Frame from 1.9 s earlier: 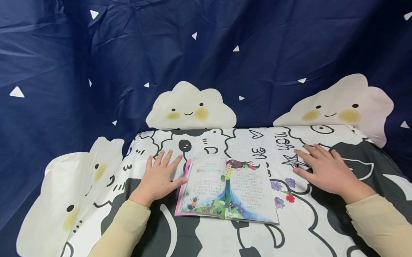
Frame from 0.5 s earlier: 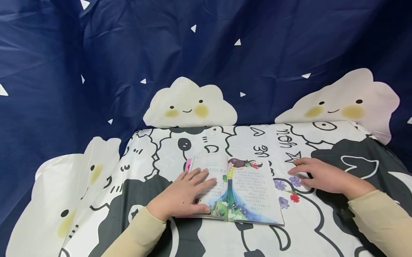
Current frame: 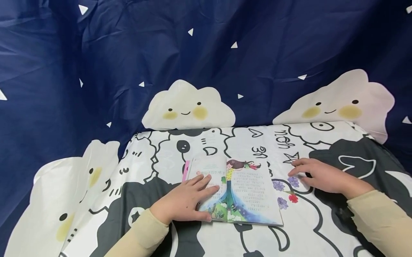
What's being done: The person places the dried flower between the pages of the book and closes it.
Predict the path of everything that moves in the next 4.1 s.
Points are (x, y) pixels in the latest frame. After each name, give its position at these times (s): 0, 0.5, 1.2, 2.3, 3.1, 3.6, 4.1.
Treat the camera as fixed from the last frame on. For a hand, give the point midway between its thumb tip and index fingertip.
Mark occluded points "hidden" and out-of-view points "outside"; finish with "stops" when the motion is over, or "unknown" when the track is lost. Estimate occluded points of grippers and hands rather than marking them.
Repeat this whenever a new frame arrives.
purple dried flower: (294, 181) (294, 181) (294, 182) (273, 173) (248, 182) stops
right hand: (300, 178) (300, 180) (300, 180) (282, 173) (257, 177) stops

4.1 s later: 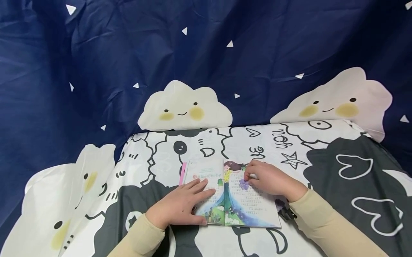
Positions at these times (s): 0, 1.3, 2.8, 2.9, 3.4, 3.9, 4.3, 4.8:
right hand: (252, 181) (264, 167) (264, 167) (264, 167) (265, 165) (269, 169) (270, 166) (263, 157)

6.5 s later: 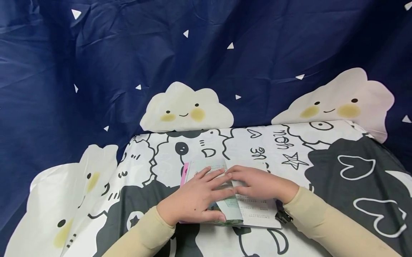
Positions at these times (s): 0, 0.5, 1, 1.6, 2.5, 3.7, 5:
left hand: (237, 204) (233, 205) (228, 207) (225, 206) unknown
right hand: (231, 185) (233, 188) (243, 183) (268, 176) (278, 181) (281, 184) (280, 179)

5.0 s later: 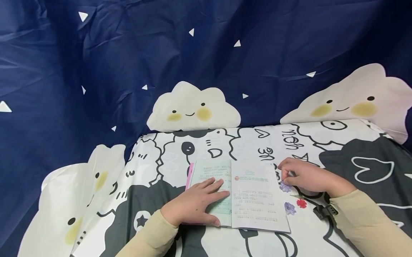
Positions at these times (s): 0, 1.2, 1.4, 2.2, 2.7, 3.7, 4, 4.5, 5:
purple dried flower: (285, 186) (252, 190) (249, 189) (252, 187) stops
right hand: (289, 181) (258, 185) (255, 184) (257, 183) (261, 179) (266, 171) (268, 170) stops

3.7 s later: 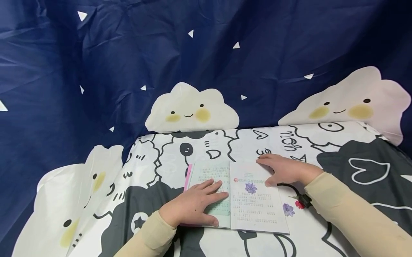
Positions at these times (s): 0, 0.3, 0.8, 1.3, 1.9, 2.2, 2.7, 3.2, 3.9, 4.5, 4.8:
right hand: (265, 172) (267, 171) (268, 170) (269, 168) (270, 165) (270, 164) (256, 162) (243, 177) (238, 188) (242, 185) (250, 182)

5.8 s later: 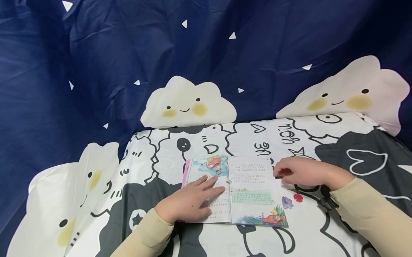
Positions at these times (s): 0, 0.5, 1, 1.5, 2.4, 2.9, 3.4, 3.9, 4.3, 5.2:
small green dried leaf: (292, 190) (292, 190) (287, 188) (279, 185) (259, 194) stops
right hand: (282, 179) (294, 190) (294, 189) (280, 179) (263, 178) (267, 162) (268, 162) (273, 161) (270, 158) (254, 157)

